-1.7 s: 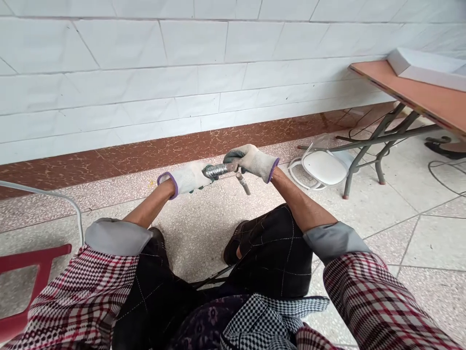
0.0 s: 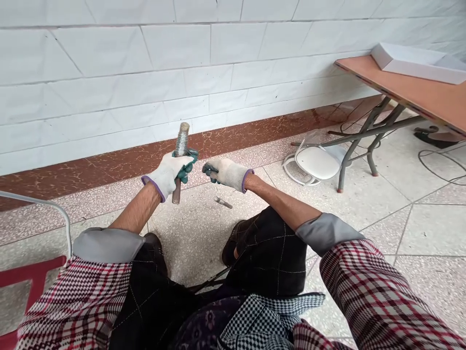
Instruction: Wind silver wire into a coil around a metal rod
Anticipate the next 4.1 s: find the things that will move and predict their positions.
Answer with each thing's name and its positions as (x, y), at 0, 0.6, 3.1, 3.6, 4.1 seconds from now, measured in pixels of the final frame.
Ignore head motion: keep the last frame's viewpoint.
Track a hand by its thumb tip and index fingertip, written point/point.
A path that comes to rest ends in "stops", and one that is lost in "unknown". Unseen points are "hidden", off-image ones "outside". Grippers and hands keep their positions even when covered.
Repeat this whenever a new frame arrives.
rod wound with silver wire: (180, 161) (168, 159) (182, 185) (167, 186) hidden
flat metal strip: (224, 202) (202, 199) (196, 220) (194, 222) (191, 225)
left hand: (195, 160)/(196, 153) (185, 155)/(186, 149) (179, 191)/(182, 189) (171, 189)/(175, 188) unknown
right hand: (208, 174)/(204, 174) (208, 176)/(205, 175) (199, 164)/(197, 168) (189, 173)/(187, 177) (189, 190)/(190, 193)

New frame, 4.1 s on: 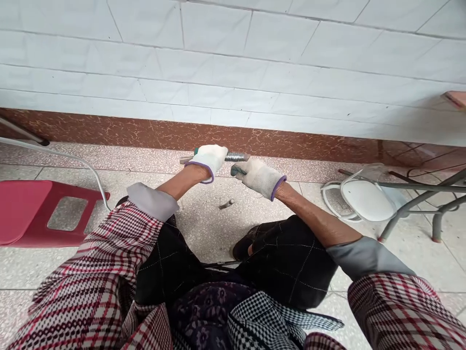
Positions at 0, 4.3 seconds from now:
flat metal strip: (226, 204) (239, 205)

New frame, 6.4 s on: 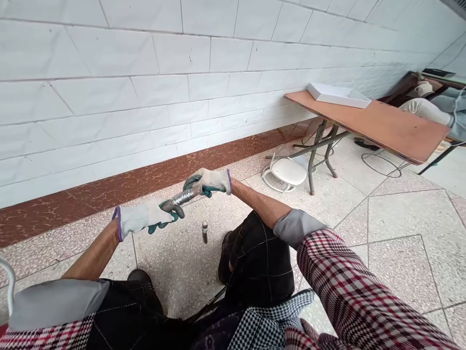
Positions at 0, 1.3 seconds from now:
flat metal strip: (205, 232) (207, 218)

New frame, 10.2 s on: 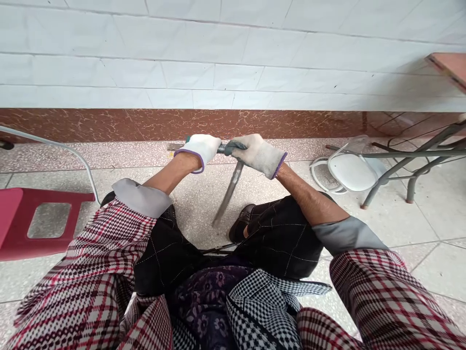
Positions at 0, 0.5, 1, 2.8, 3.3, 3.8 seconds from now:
rod wound with silver wire: hidden (225, 141) hidden (204, 145) (226, 145) (211, 133)
flat metal strip: (229, 193) (226, 203) (224, 214) (226, 188) (229, 184) (214, 177)
right hand: (229, 152)/(226, 156) (232, 139)/(236, 146) (236, 147)/(230, 151) (232, 155)/(231, 160) (237, 144)/(238, 149) (349, 84)/(341, 75)

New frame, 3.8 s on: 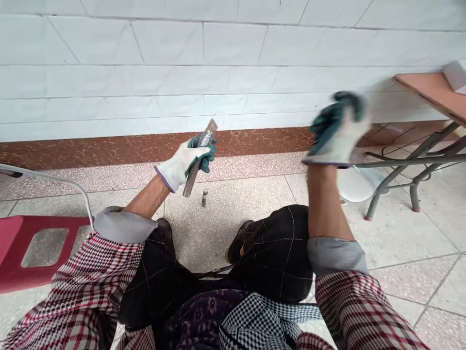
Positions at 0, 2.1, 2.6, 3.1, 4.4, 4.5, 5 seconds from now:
rod wound with silver wire: (199, 157) (241, 183) (237, 162) (233, 164) (240, 183) (241, 178) (243, 170)
flat metal strip: (205, 198) (193, 205) (215, 209) (190, 207) (190, 217) (197, 213) (217, 205)
left hand: (213, 152)/(215, 143) (217, 181)/(220, 179) (220, 167)/(222, 166) (222, 161)/(219, 157) (227, 172)/(227, 172) (228, 175)/(227, 174) (227, 180)/(228, 179)

